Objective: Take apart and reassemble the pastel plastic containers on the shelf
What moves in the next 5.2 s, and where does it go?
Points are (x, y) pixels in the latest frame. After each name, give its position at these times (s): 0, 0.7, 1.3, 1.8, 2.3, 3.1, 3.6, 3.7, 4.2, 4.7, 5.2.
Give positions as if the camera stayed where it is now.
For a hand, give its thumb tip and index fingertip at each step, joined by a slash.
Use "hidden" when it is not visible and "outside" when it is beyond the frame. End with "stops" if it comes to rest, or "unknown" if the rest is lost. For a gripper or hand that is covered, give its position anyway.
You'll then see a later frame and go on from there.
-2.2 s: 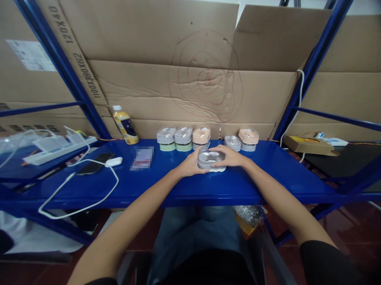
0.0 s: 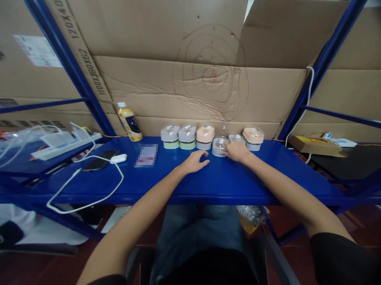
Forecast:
peach plastic container: (205, 134) (203, 133) (210, 128) (206, 134) (208, 141) (213, 158) (202, 138) (209, 148) (215, 158) stops
clear plastic lid: hidden hidden hidden hidden (209, 138) (232, 137) (233, 136) (231, 136) (215, 154) stops
left hand: (210, 161)/(210, 156) (209, 161)/(209, 157) (208, 159)/(208, 156) (209, 160)/(208, 156) (206, 154)/(199, 140) (210, 167)/(213, 160) (198, 146)/(199, 144) (204, 155)/(204, 152) (212, 170)/(208, 144) stops
right hand: (221, 153)/(225, 146) (194, 138)/(205, 128) (207, 128)/(214, 122) (200, 136)/(209, 129) (214, 146)/(214, 134) (228, 140)/(228, 135) (231, 136)/(230, 133) (229, 138)/(228, 134) (216, 165)/(209, 149) (215, 165)/(208, 150) (218, 169)/(210, 149)

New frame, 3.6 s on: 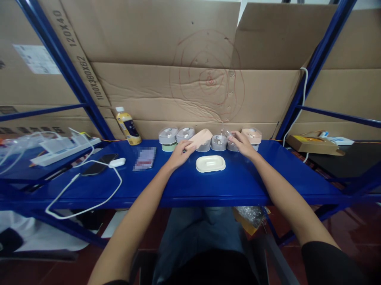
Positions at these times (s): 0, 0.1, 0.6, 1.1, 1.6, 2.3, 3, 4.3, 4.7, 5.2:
peach plastic container: (199, 140) (206, 150) (212, 160) (213, 161) (211, 160) (232, 134) (235, 136) stops
gray plastic container: (204, 146) (204, 146) (204, 146) (204, 146) (204, 146) (204, 146) (200, 145) (210, 162) (202, 141) (211, 161)
clear plastic lid: (230, 137) (229, 138) (213, 155) (213, 156) (211, 157) hidden hidden hidden hidden hidden
clear plastic lid: hidden hidden hidden hidden hidden hidden hidden (224, 141) (229, 136) (214, 154)
left hand: (196, 148)/(197, 146) (202, 157)/(202, 153) (210, 172)/(206, 146) (209, 173)/(208, 147) (207, 172)/(206, 146) (203, 157)/(201, 145) (189, 146)/(190, 142) (209, 169)/(210, 162) (197, 146)/(197, 144) (211, 171)/(205, 145)
right hand: (228, 137)/(227, 135) (226, 140)/(226, 135) (214, 167)/(207, 151) (213, 166)/(206, 152) (216, 170)/(208, 151) (227, 134)/(237, 129) (195, 155)/(198, 141) (222, 147)/(222, 138) (225, 139)/(226, 132) (216, 167)/(209, 149)

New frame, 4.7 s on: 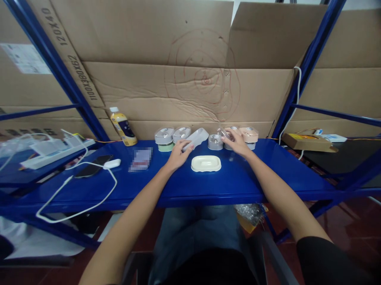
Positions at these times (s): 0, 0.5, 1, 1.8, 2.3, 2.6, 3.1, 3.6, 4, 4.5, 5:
gray plastic container: (196, 139) (206, 159) (205, 160) (195, 149) (198, 142) stops
gray plastic container: (182, 134) (182, 134) (182, 134) (182, 134) (180, 137) (180, 136) (187, 126) (203, 154) (205, 159) stops
clear plastic lid: (225, 135) (211, 153) (207, 157) (198, 144) hidden hidden hidden hidden hidden hidden hidden
clear plastic lid: hidden hidden hidden hidden hidden hidden hidden (203, 149) (206, 155) (221, 137) (219, 145)
left hand: (193, 146)/(194, 143) (208, 170)/(202, 144) (207, 172)/(202, 146) (185, 145)/(186, 142) (168, 144)/(166, 136) (168, 144)/(168, 137) (172, 139)/(167, 135) (199, 157)/(197, 145) (205, 172)/(205, 148) (205, 163)/(206, 159) (206, 167)/(206, 150)
right hand: (221, 138)/(222, 131) (213, 166)/(206, 148) (206, 171)/(199, 151) (202, 156)/(200, 144) (177, 147)/(181, 127) (181, 146)/(179, 133) (195, 135)/(193, 121) (212, 165)/(207, 147) (205, 167)/(204, 149) (217, 142)/(221, 130) (214, 152)/(212, 140)

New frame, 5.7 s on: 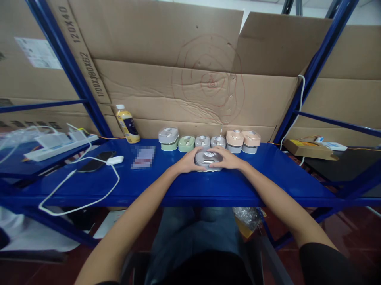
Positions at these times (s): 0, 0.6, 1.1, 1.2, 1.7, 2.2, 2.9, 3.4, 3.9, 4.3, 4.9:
gray plastic container: (208, 160) (207, 159) (207, 161) (207, 161) (214, 135) (216, 135) stops
green plastic container: (186, 143) (186, 143) (186, 143) (186, 143) (186, 143) (180, 149) (201, 163) (204, 160) (203, 161) stops
clear plastic lid: hidden hidden hidden hidden hidden hidden (203, 160) (222, 143) (218, 148) (205, 160) (203, 161)
left hand: (207, 171)/(205, 149) (204, 170)/(203, 149) (201, 171)/(202, 151) (202, 170)/(202, 150) (193, 153)/(193, 141) (194, 154)/(184, 144) (203, 177)/(203, 152) (202, 165)/(203, 160) (203, 167)/(201, 152) (206, 175)/(201, 149) (201, 176)/(200, 155)
right hand: (210, 166)/(205, 151) (210, 169)/(205, 151) (212, 173)/(206, 153) (213, 173)/(206, 152) (211, 140)/(219, 129) unknown

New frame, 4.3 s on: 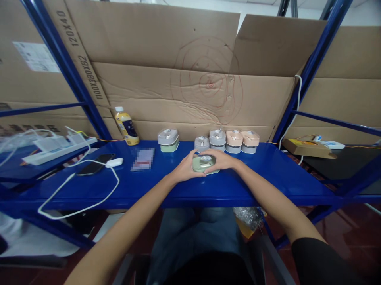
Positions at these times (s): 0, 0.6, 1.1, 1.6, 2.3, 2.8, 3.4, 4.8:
green plastic container: (204, 164) (202, 165) (188, 155) (187, 144) stops
gray plastic container: (168, 137) (168, 137) (168, 137) (168, 137) (200, 148) (205, 164) (197, 147) (202, 163)
clear plastic lid: (205, 161) (202, 161) (188, 150) hidden hidden hidden hidden hidden
clear plastic lid: hidden hidden hidden hidden (200, 145) (211, 149) (223, 140) (203, 161)
left hand: (206, 176)/(201, 150) (201, 177)/(200, 156) (184, 162)/(186, 156) (183, 144)/(183, 136) (198, 158)/(191, 138) (204, 174)/(204, 155) (194, 155)/(193, 147) (206, 175)/(203, 154)
right hand: (205, 174)/(198, 155) (205, 174)/(199, 155) (203, 160)/(203, 153) (203, 161)/(204, 156) (203, 160)/(207, 138) (206, 159)/(207, 143) (217, 142)/(219, 134) (201, 174)/(196, 156)

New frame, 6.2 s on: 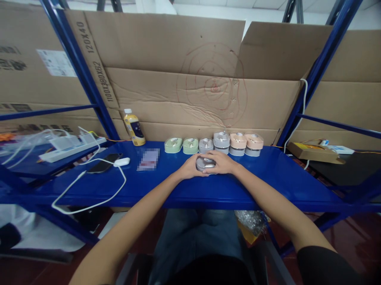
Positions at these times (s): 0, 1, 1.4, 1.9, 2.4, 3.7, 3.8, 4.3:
gray plastic container: (206, 164) (199, 136) (206, 137) stops
green plastic container: (173, 145) (173, 145) (173, 145) (171, 146) (173, 144) (210, 164) (209, 164) (198, 143)
clear plastic lid: hidden hidden hidden hidden hidden (215, 153) (223, 146) (229, 140)
left hand: (209, 176)/(205, 157) (202, 143)/(189, 133) (211, 141)/(198, 134) (190, 139)/(185, 132) (180, 147)/(174, 142) (209, 174)/(209, 152) (208, 173)/(210, 159) (197, 151)/(197, 147)
right hand: (203, 173)/(199, 156) (228, 137)/(223, 144) (232, 135)/(227, 143) (230, 137)/(224, 143) (228, 138)/(223, 145) (212, 162)/(212, 147) (216, 155)/(218, 142) (223, 143)/(227, 135)

